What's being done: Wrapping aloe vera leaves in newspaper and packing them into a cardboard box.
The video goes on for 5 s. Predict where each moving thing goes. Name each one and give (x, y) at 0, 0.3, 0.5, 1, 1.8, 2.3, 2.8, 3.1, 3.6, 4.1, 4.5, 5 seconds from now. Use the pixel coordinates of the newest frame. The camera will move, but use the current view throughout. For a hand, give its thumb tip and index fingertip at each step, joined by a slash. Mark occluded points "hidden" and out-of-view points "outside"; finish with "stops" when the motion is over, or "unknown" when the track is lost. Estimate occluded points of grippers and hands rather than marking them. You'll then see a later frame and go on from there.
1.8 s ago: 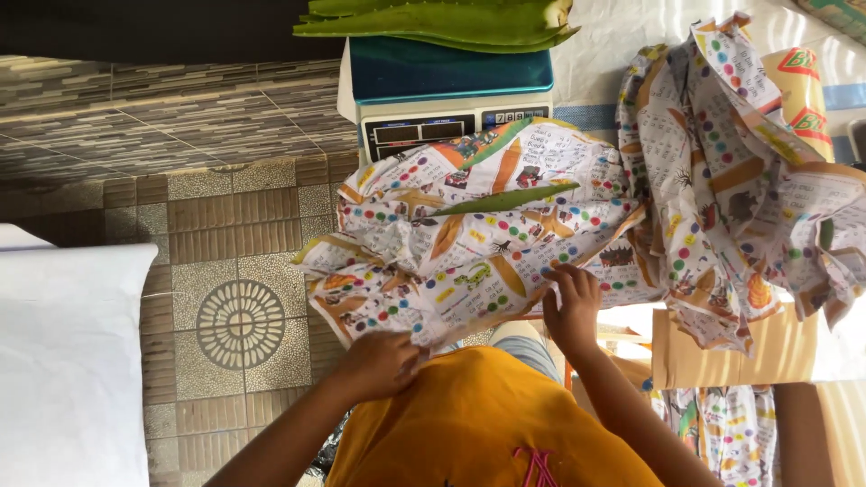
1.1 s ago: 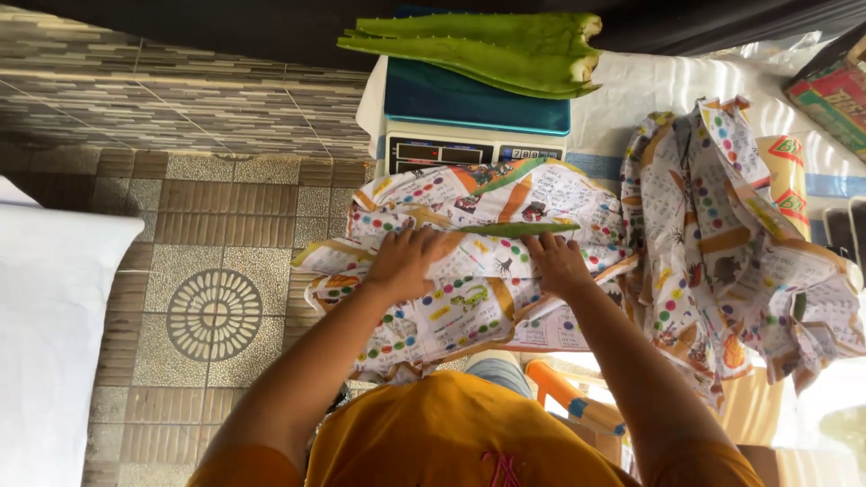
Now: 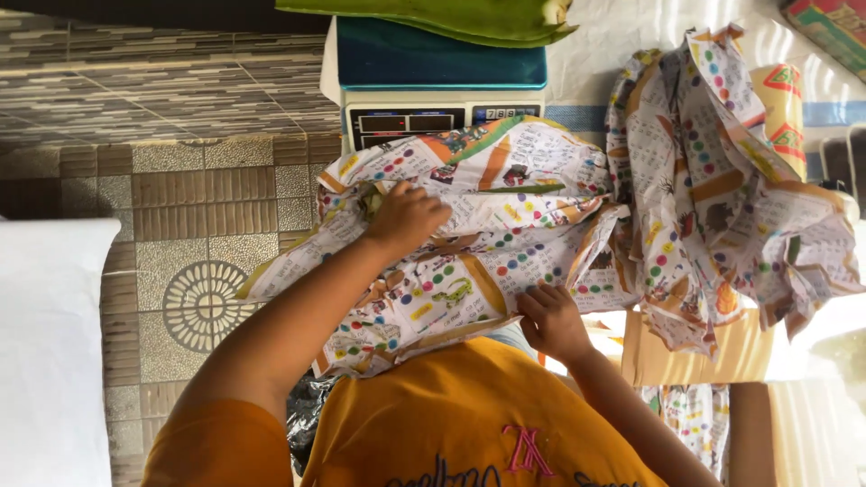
crumpled printed paper sheet with yellow edge: (440, 271) (453, 271) (459, 264) (453, 263) (458, 259) (452, 245) stops
long green aloe leaf: hidden hidden hidden hidden hidden hidden (500, 266) (520, 266) (524, 259) (526, 265) (563, 267) (586, 289)
wide aloe leaf with dark blemishes: (375, 203) (381, 218) (385, 205) (487, 212) (495, 212) (489, 220) (472, 217) stops
left hand: (445, 219)/(441, 218) (441, 257)/(478, 210) (452, 235)/(482, 198) (461, 176)/(465, 171) (454, 197)/(460, 171) (444, 241)/(452, 205) (443, 267)/(446, 263) (434, 297)/(438, 272) (452, 300)/(454, 271) (444, 301)/(450, 276) (458, 327)/(471, 262) (469, 301)/(488, 233)
right hand: (527, 314)/(520, 311) (523, 331)/(518, 325) (521, 333)/(514, 323) (527, 338)/(526, 338) (523, 344)/(517, 337) (531, 303)/(538, 281) (526, 306)/(522, 295) (531, 300)/(524, 280) (534, 294)/(531, 259) (524, 292)/(526, 261) (564, 264)/(548, 250) (607, 257)/(580, 234)

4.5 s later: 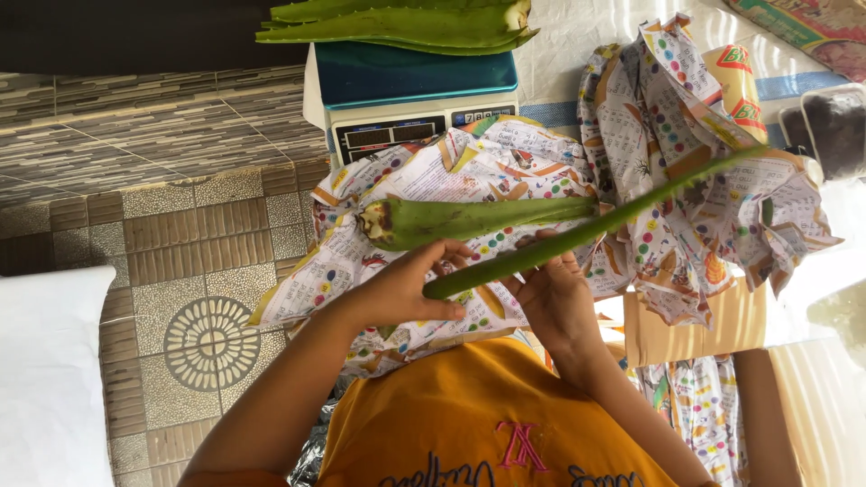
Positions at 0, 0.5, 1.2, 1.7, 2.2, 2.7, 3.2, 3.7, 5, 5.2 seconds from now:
long green aloe leaf: (555, 246) (578, 265) (568, 264) (558, 273) (505, 288) (508, 284) (481, 295) (483, 262) hidden hidden
wide aloe leaf with dark blemishes: (463, 219) (463, 219) (463, 219) (463, 219) (486, 220) (485, 233) (473, 223) (489, 202) (621, 276) (621, 277)
left hand: (464, 317)/(469, 255) (471, 294)/(481, 223) (509, 331)/(510, 332) (434, 268)/(434, 260) (428, 244)/(433, 199) (428, 239)/(424, 224) (439, 251)/(436, 233) (428, 218)/(427, 205) (510, 313)/(478, 266) (504, 310)/(464, 262)
right hand: (556, 248)/(540, 237) (595, 236)/(567, 218) (586, 226)/(569, 233) (577, 249)/(555, 246) (539, 256)/(517, 260) (544, 257)/(520, 263) (528, 281)/(513, 283) (523, 274)/(508, 277) (696, 238)/(659, 243) (701, 237)/(665, 247)

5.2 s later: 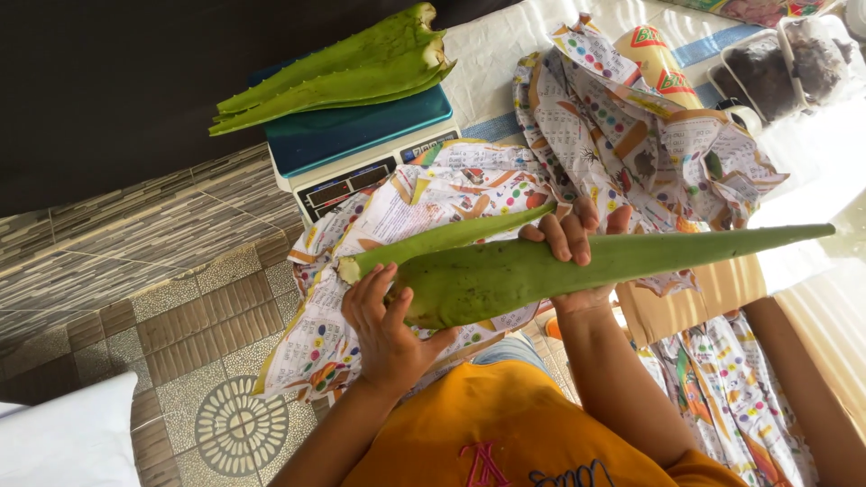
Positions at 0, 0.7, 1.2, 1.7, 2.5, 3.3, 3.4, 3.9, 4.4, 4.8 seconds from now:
wide aloe leaf with dark blemishes: (562, 264) (575, 266) (530, 258) (509, 254) (504, 248) (508, 253) (510, 250) (468, 303) (457, 295) (458, 295)
left hand: (466, 322)/(408, 287) (459, 328)/(417, 265) (423, 338)/(373, 287) (405, 335)/(353, 289) (400, 323)/(343, 293) (402, 310)/(345, 298) (404, 314)/(355, 293) (397, 352)/(386, 326) (378, 309)/(366, 312) (369, 312)/(365, 314)
right hand: (629, 208)/(596, 227) (624, 202)/(588, 236) (726, 230)/(668, 200) (637, 228)/(628, 187) (659, 228)/(645, 191) (654, 232)/(652, 189) (657, 231)/(651, 191) (555, 269)/(554, 266) (549, 255)/(548, 259) (550, 260)/(547, 262)

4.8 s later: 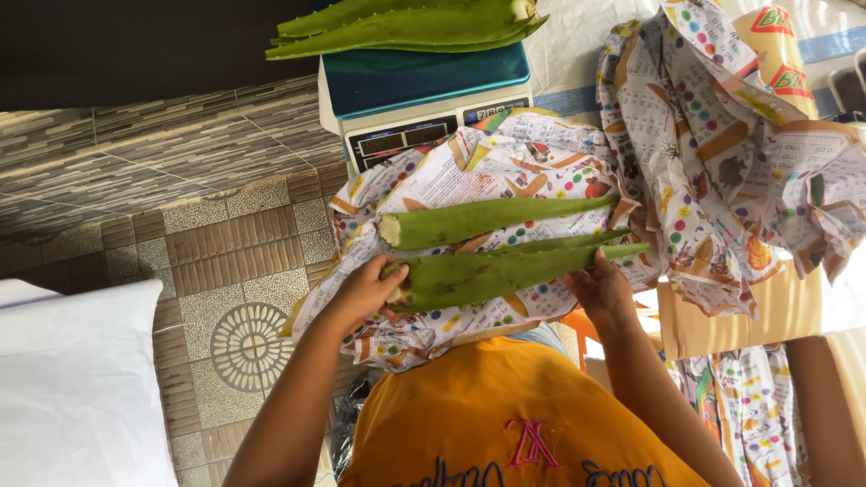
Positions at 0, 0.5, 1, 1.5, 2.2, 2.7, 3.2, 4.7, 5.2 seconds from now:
long green aloe leaf: (541, 246) (541, 246) (541, 246) (504, 269) (513, 247) (534, 221) (437, 26) (423, 20) (418, 15)
wide aloe leaf with dark blemishes: (498, 272) (499, 228) (480, 193) stops
left hand: (407, 274)/(401, 274) (402, 232)/(400, 236) (406, 236)/(389, 219) (417, 270)/(418, 267) (388, 257)/(394, 247) (395, 228)/(398, 224) (347, 111)/(357, 113) (418, 15)/(422, 38) (437, 22)/(449, 59)
right hand: (599, 252)/(594, 254) (608, 214)/(599, 217) (560, 272)/(561, 269) (525, 269)/(523, 275) (550, 253)/(546, 252) (557, 256)/(552, 240) (634, 275)/(629, 259) (654, 261)/(685, 232) unknown

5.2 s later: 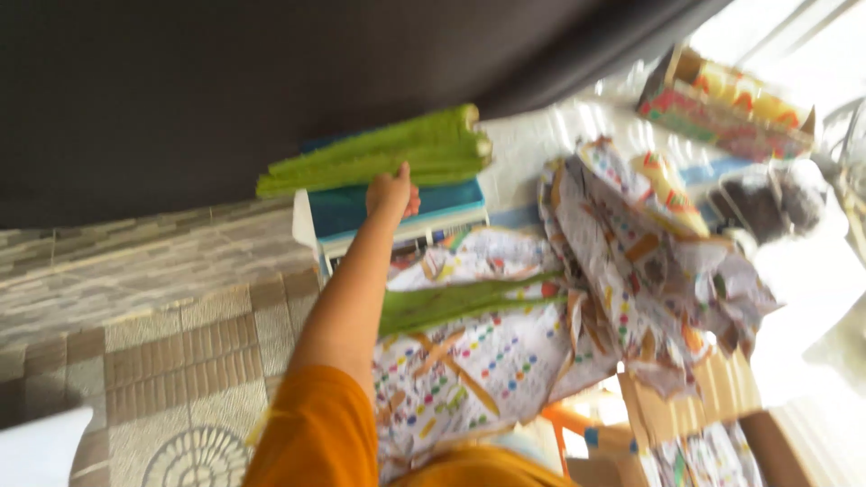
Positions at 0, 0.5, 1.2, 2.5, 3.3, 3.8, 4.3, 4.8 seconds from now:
crumpled printed paper sheet with yellow edge: (453, 345) (448, 355) (455, 362) (471, 416) (507, 357) (619, 207) (629, 217) (646, 227)
printed paper sheet with orange edge: (453, 243) (453, 243) (453, 243) (453, 243) (453, 243) (453, 243) (472, 327) (479, 332)
wide aloe leaf with dark blemishes: (447, 300) (447, 300) (447, 300) (506, 339) (482, 354) (468, 363) stops
left hand: (409, 168)/(419, 194) (429, 278)/(429, 264) (449, 318)/(442, 289) (495, 386)/(472, 367) (447, 395)/(432, 340) (305, 435)/(277, 431) (352, 358)/(319, 335) (375, 319)/(374, 310)

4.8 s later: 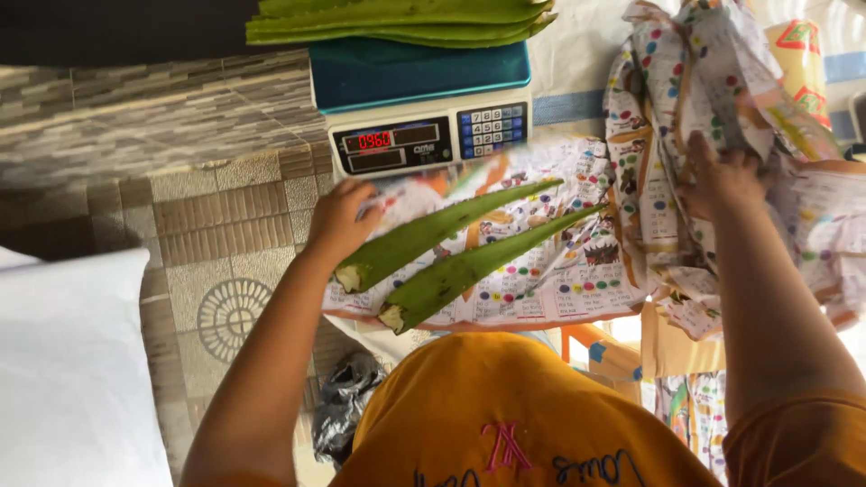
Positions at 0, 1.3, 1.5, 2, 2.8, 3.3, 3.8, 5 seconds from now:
crumpled printed paper sheet with yellow edge: (737, 135) (713, 194) stops
printed paper sheet with orange edge: (487, 243) (480, 232) (480, 232) (466, 225) (445, 242) (446, 248) (449, 266) (457, 258)
wide aloe leaf with dark blemishes: (474, 268) (474, 268) (474, 268) (500, 261) (358, 302) (353, 287) hidden hidden
slender aloe leaf with pale base: (433, 230) (461, 238) (450, 239) (471, 269) hidden hidden hidden hidden
left hand: (376, 213)/(377, 202) (427, 264)/(420, 243) (422, 261)/(416, 242) (456, 278)/(452, 261) (440, 311)/(439, 275) (427, 295)/(426, 260) (439, 318)/(434, 286) (414, 270)/(424, 206)
right hand: (677, 188)/(693, 137) (542, 321)/(534, 327) (531, 318)/(521, 326) (500, 267)/(492, 272) (473, 286)/(458, 264) (470, 312)/(440, 277) (467, 311)/(456, 281) (465, 279)/(467, 245)

